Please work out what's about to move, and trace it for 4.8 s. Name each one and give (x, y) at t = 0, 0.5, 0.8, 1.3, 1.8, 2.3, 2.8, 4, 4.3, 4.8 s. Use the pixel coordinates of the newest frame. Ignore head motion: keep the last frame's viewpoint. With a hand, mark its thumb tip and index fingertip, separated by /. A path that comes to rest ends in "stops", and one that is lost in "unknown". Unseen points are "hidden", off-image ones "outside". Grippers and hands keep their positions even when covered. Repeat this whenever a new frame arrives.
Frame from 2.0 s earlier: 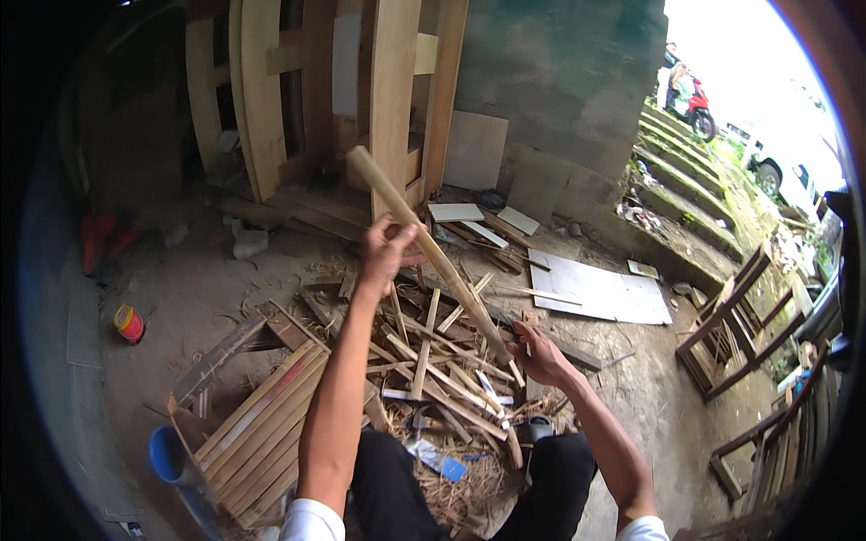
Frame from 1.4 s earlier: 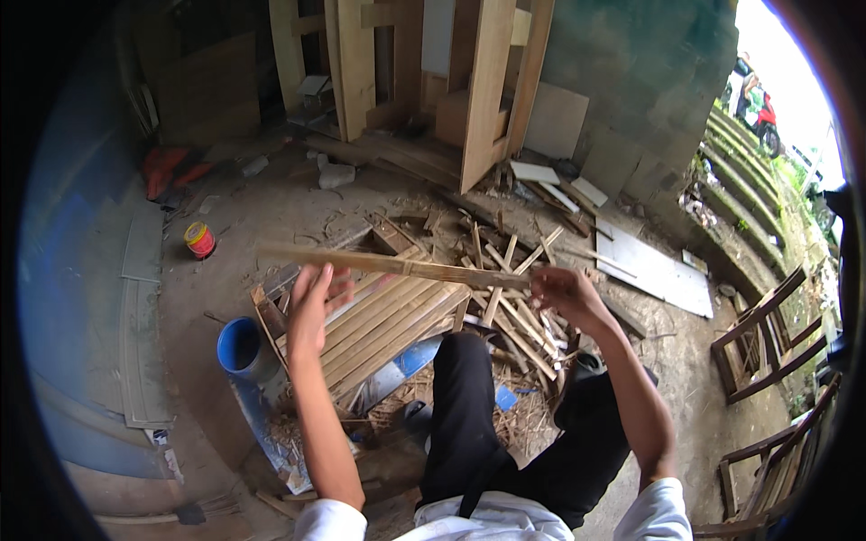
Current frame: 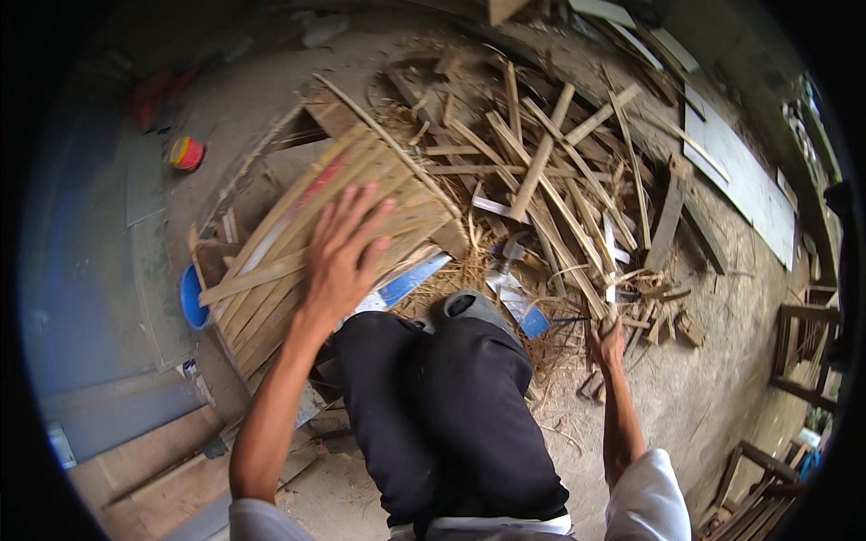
bamboo slat: (318, 260) (331, 226) (331, 225) (324, 225) (180, 70) (328, 179) (327, 179) (312, 206) (314, 215) (324, 210)
machete with wooden handle: (610, 277) (666, 351) (510, 208) (604, 207) (593, 295) (617, 176) (522, 238) (502, 187) (440, 175) (416, 137)
left hand: (389, 238)/(392, 200) (408, 160)/(388, 123) (408, 156)/(385, 122) (414, 168)/(395, 133) (173, 30)/(173, 22) (247, 218)/(238, 216) (245, 215)/(237, 212) (321, 151)/(314, 151) (368, 132)/(340, 123) (372, 133)/(346, 132)
right hand: (591, 330)/(616, 319) (629, 412)/(658, 391) (543, 357)/(596, 297) (573, 346)/(628, 287) (566, 360)/(601, 315) (562, 328)/(627, 260) (519, 312)/(563, 254) (515, 266)/(539, 215) (477, 232)/(494, 200) (467, 232)/(483, 150)

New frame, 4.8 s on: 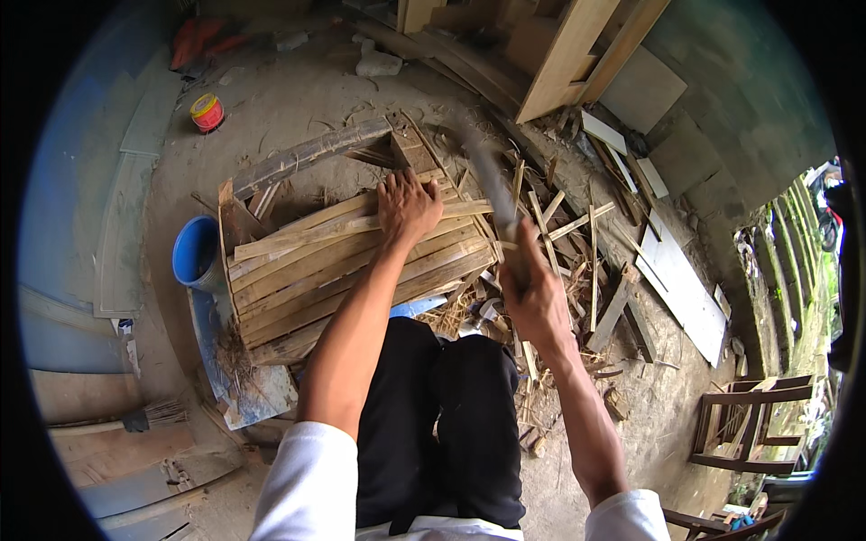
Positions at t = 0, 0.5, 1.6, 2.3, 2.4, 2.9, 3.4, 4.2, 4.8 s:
bamboo slat: (363, 225) (366, 221) (386, 222) (347, 349) (322, 360) (178, 454) (128, 375) (367, 418) (370, 401)
machete with wooden handle: (499, 200) (553, 194) (575, 370) stops
left hand: (433, 181)/(404, 169) (434, 179)/(406, 165) (478, 199)/(478, 188) (367, 359)/(352, 342) (330, 369)/(321, 361) (129, 404)/(158, 392) (49, 358)/(55, 334) (395, 371)/(387, 344) (386, 358)/(375, 318)
right hand: (508, 273)/(533, 224) (552, 293)/(585, 253) (498, 210)/(487, 210) (406, 308)/(399, 304) (355, 320)/(353, 323) (242, 362)/(248, 355) (254, 400)/(257, 398) (511, 319)/(506, 312) (487, 326)/(488, 318)

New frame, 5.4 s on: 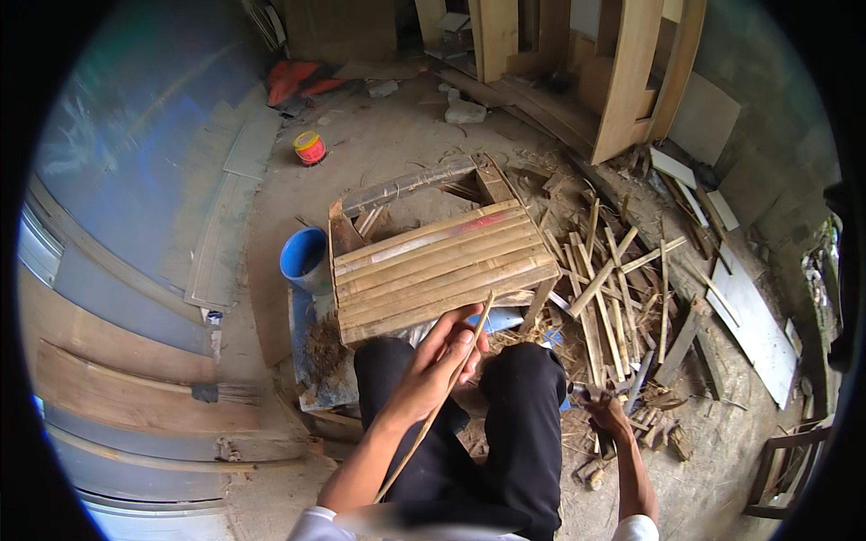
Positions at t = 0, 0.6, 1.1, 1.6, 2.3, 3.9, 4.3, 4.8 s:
bamboo slat: (438, 403) (440, 397) (373, 307) (489, 371) (459, 362) (327, 373) (284, 240) (371, 192)
claw hammer: (598, 404) (492, 449) (540, 425) (526, 420) (541, 367) (517, 303) (626, 324) hidden
left hand: (477, 346)/(480, 311) (430, 407)/(468, 373) (387, 317)/(375, 291) (481, 388)/(493, 356) (438, 393)/(444, 379) (334, 363)/(333, 374) (275, 237)/(284, 228) (347, 185)/(343, 183)
right hand: (587, 407)/(592, 405) (513, 474)/(500, 435) (552, 453)/(547, 418) (550, 449)/(537, 409) (562, 402)/(555, 358) (517, 331)/(518, 297) (606, 330)/(611, 337) (590, 362)/(590, 364)

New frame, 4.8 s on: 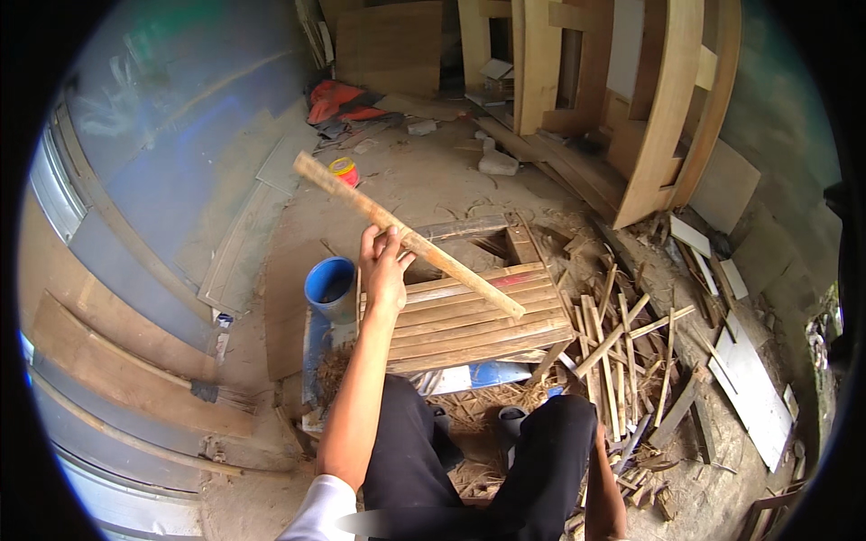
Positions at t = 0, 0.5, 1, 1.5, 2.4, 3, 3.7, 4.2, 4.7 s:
bamboo slat: (410, 238) (414, 254) (458, 269) (457, 274) (454, 275) (458, 274) stops
left hand: (389, 228)/(384, 223) (394, 249)/(388, 252) (353, 265)/(346, 267) (351, 288)/(350, 280) (353, 288)/(350, 285) (358, 295)/(358, 288) (359, 296)/(354, 290) (466, 289)/(455, 257) (462, 294)/(454, 267)
right hand: (589, 420)/(589, 422) (537, 269)/(539, 262) (575, 261)/(574, 259) (567, 286)/(564, 251) (571, 275)/(566, 252) (567, 274)/(562, 255) (561, 276)/(560, 252) (568, 275)/(571, 252) (572, 279)/(579, 265)

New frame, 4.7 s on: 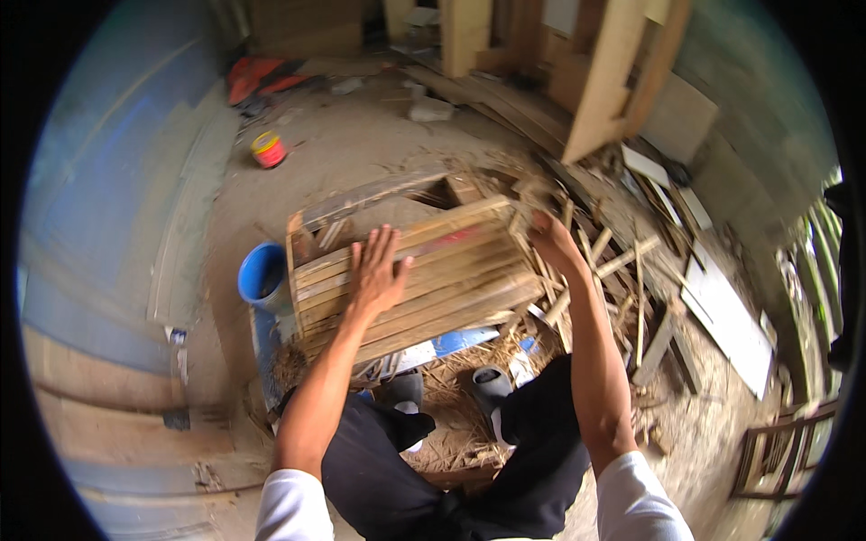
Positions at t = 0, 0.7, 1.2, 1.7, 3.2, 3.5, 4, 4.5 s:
bamboo slat: (403, 237) (421, 230) (421, 230) (421, 230) (393, 236) (394, 238) (394, 236) (399, 232)
hand saw with wooden handle: hidden hidden hidden (591, 389) (546, 303) (546, 309) (551, 311) (545, 319)
left hand: (406, 258)/(393, 230) (527, 311)/(545, 283) (519, 314)/(536, 279) (527, 316)/(538, 282) (475, 202)/(439, 202) (474, 204)/(443, 213) (471, 202)/(448, 216) (467, 202)/(446, 216)
right hand: (529, 224)/(534, 208) (543, 410)/(541, 409) (583, 400)/(590, 388) (576, 402)/(582, 390) (582, 369)/(576, 379) (577, 372)/(576, 392) (574, 372)/(582, 395) (569, 374)/(579, 398)

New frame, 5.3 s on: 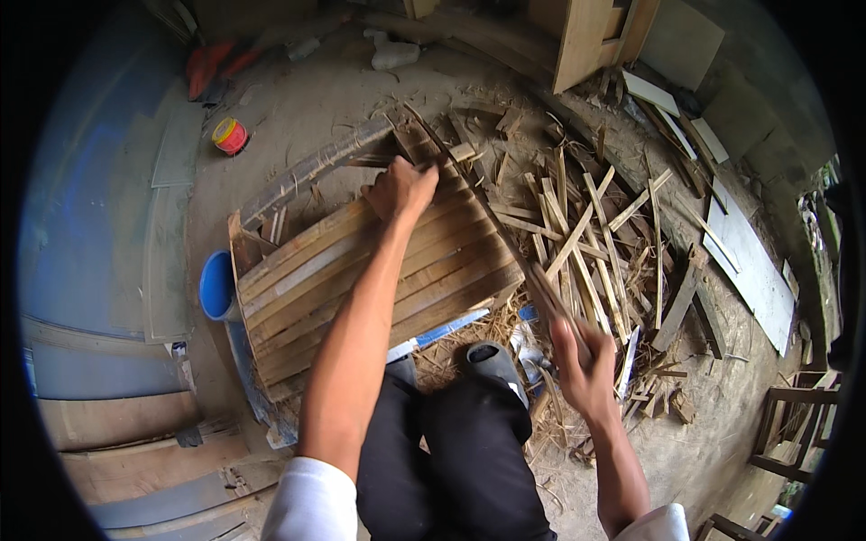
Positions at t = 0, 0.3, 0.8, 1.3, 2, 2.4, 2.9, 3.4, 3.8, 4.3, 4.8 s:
bamboo slat: (349, 216) (346, 217) (396, 267) (383, 262) (397, 259) stops
hand saw with wooden handle: (521, 260) (510, 235) (585, 341) (550, 337) (533, 300) (532, 370) (530, 400) (533, 389) (520, 268) (520, 242) (518, 251)
left hand: (440, 160)/(411, 174) (439, 163)/(410, 170) (507, 246)/(472, 244) (501, 233)/(472, 181) (486, 237)/(470, 183) (490, 238)/(470, 182) (492, 233)/(469, 177) (492, 230)/(460, 171) (493, 235)/(459, 171) stops
right hand: (561, 338)/(557, 358) (572, 316)/(558, 338) (601, 435)/(577, 446) (549, 409)/(542, 424) (530, 368)/(522, 379) (527, 441)/(521, 445) (525, 473)/(524, 461) (525, 475)/(524, 468) (526, 356)/(519, 369) (528, 308)/(526, 335) (528, 329)/(524, 350)

